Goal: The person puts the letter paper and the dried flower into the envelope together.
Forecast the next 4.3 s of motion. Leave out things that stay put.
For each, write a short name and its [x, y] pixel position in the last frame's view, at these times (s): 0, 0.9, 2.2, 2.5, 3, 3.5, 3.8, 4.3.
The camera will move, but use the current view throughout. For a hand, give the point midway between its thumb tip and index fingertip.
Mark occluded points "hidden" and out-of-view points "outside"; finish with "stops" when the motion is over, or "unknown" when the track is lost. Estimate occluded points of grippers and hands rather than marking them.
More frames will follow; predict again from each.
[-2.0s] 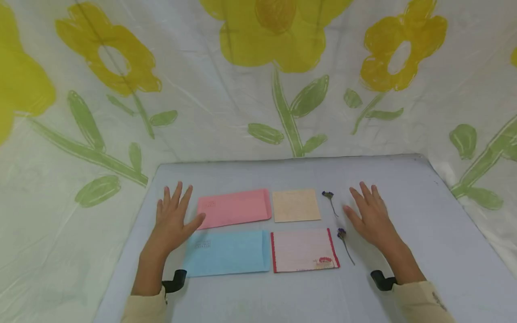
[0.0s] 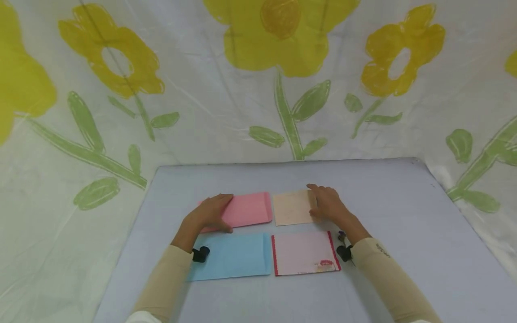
beige letter paper: [296, 208] [292, 202] [288, 205] [287, 204] [287, 205] [282, 205] [279, 207] [275, 208]
right hand: [307, 198] [307, 200] [299, 197] [299, 192] [300, 194] [297, 196] [295, 196] [288, 197]

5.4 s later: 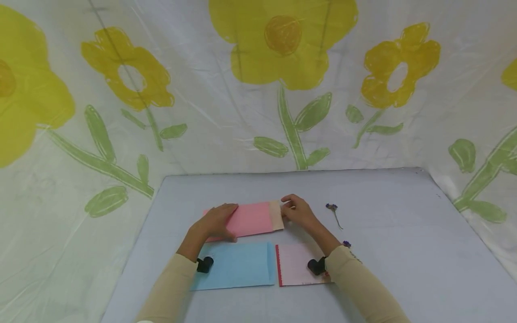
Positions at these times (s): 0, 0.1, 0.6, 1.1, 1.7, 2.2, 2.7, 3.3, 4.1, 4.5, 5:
small dark dried flower: [334, 213] [334, 213] [334, 213] [334, 213] [334, 213] [334, 213] [329, 204] [329, 205] [319, 206] [310, 209] [297, 211]
right hand: [278, 205] [278, 205] [275, 207] [271, 208] [266, 208] [267, 206] [325, 206] [326, 208] [320, 202] [313, 205] [301, 211]

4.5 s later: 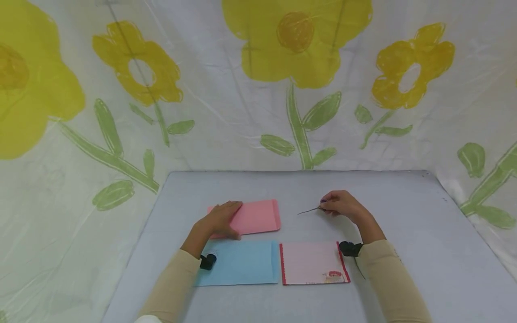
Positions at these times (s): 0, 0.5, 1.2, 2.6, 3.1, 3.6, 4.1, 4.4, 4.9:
small dark dried flower: [315, 209] [302, 211] [290, 211] [275, 213] hidden hidden hidden hidden hidden
right hand: [318, 205] [306, 210] [293, 209] [271, 209] [270, 209] [270, 205] [288, 215] [310, 232] [325, 255]

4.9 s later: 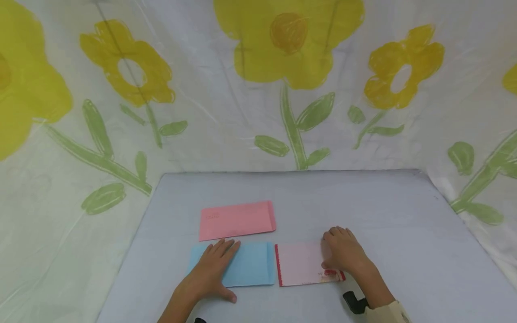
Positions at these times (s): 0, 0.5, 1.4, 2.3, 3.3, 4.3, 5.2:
red-edged letter paper: [309, 264] [311, 259] [304, 262] [297, 261] [296, 262] [288, 261] [283, 261]
right hand: [320, 255] [326, 244] [317, 252] [316, 244] [316, 244] [310, 244] [302, 244]

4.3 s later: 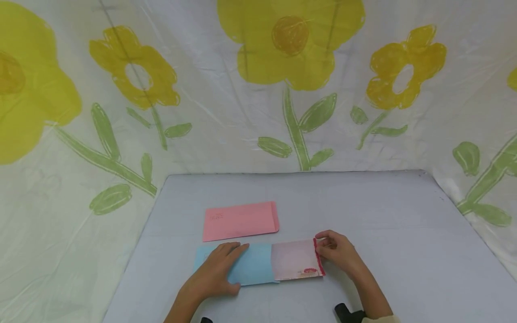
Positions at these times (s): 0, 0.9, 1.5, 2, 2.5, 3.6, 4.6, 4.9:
right hand: [313, 244] [305, 244] [300, 245] [299, 246] [298, 246] [296, 245] [293, 248] [294, 250]

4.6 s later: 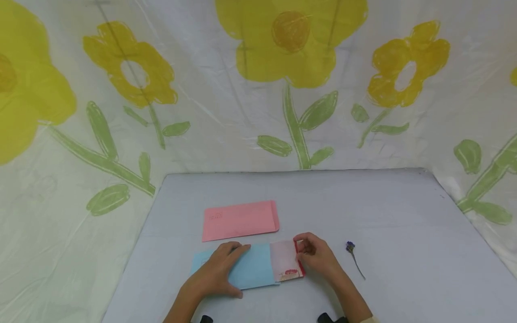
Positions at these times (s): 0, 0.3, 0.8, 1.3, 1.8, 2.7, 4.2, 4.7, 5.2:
purple dried flower: [354, 257] [354, 257] [354, 257] [354, 257] [354, 257] [354, 257] [354, 257] [350, 251] [346, 246]
right hand: [293, 248] [295, 249] [299, 250] [287, 251] [282, 252] [280, 251] [270, 249] [316, 237] [340, 249]

